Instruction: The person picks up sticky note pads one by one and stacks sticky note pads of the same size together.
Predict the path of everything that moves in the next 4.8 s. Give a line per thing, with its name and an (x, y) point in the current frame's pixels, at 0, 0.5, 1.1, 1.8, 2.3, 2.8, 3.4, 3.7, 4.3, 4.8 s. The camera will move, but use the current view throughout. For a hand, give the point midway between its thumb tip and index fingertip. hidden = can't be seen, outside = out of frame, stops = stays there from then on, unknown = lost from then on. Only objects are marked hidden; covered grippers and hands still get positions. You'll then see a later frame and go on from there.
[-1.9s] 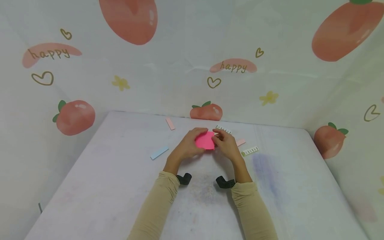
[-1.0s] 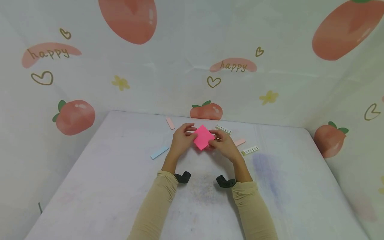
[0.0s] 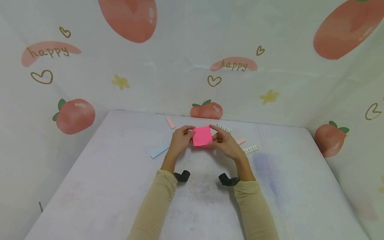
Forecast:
left hand: (193, 130) (196, 134) (197, 133) (193, 129) (196, 132) (196, 134) (196, 137) stops
right hand: (207, 135) (208, 134) (211, 131) (208, 134) (209, 137) (209, 139) (210, 141) stops

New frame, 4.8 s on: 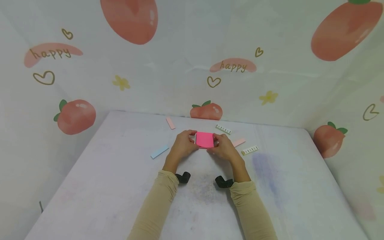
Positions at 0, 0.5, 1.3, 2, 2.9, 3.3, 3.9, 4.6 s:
light blue narrow sticky note pad: (160, 153) (160, 153) (160, 153) (160, 153) (159, 151) (159, 152) (163, 147) (178, 137)
left hand: (196, 140) (191, 136) (166, 138) (153, 145) (151, 154) (151, 154) (157, 150) (171, 138)
right hand: (208, 144) (205, 138) (186, 139) (166, 146) (160, 150) (161, 152) (166, 148) (180, 140)

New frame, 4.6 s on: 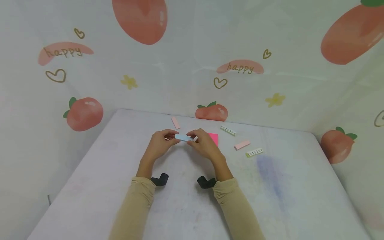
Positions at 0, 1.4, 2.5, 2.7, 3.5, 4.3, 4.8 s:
light blue narrow sticky note pad: (183, 137) (184, 136) (180, 137) (179, 140) (176, 146) stops
left hand: (177, 137) (179, 140) (173, 137) (170, 139) (167, 147) stops
right hand: (185, 140) (188, 136) (183, 141) (182, 143) (180, 150) (177, 145) (174, 133)

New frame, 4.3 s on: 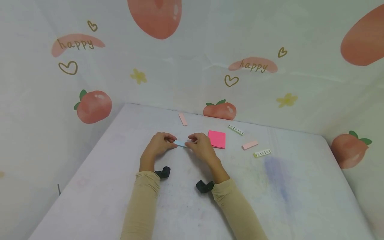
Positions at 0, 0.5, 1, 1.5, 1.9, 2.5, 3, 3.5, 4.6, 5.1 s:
pale pink narrow sticky note pad: (183, 119) (183, 119) (183, 119) (183, 119) (182, 119) (182, 120) (182, 123) (183, 127) (184, 132) (184, 136)
right hand: (185, 142) (182, 130) (181, 124) (182, 123) (181, 123) (182, 123) (183, 126) (184, 130) (186, 136) (187, 141)

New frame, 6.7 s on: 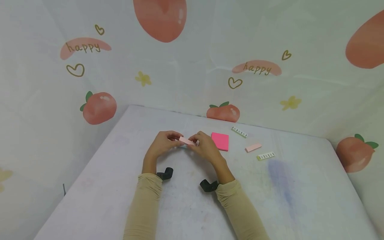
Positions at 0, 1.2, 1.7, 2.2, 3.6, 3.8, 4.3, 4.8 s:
right hand: (186, 145) (188, 135) (188, 141) (188, 146) (189, 148) (188, 143) (189, 132) (199, 129)

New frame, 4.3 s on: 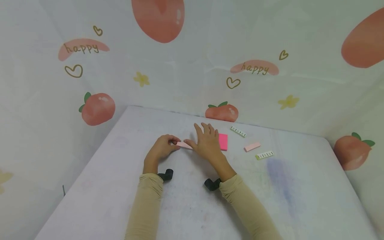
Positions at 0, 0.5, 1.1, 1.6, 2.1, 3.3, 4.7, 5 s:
white and green patterned narrow sticky note pad: (238, 131) (238, 131) (238, 131) (238, 131) (238, 131) (238, 131) (230, 125) (225, 124)
right hand: (188, 132) (198, 129) (216, 124) (227, 121) (233, 125) (238, 134) (231, 129) (225, 128)

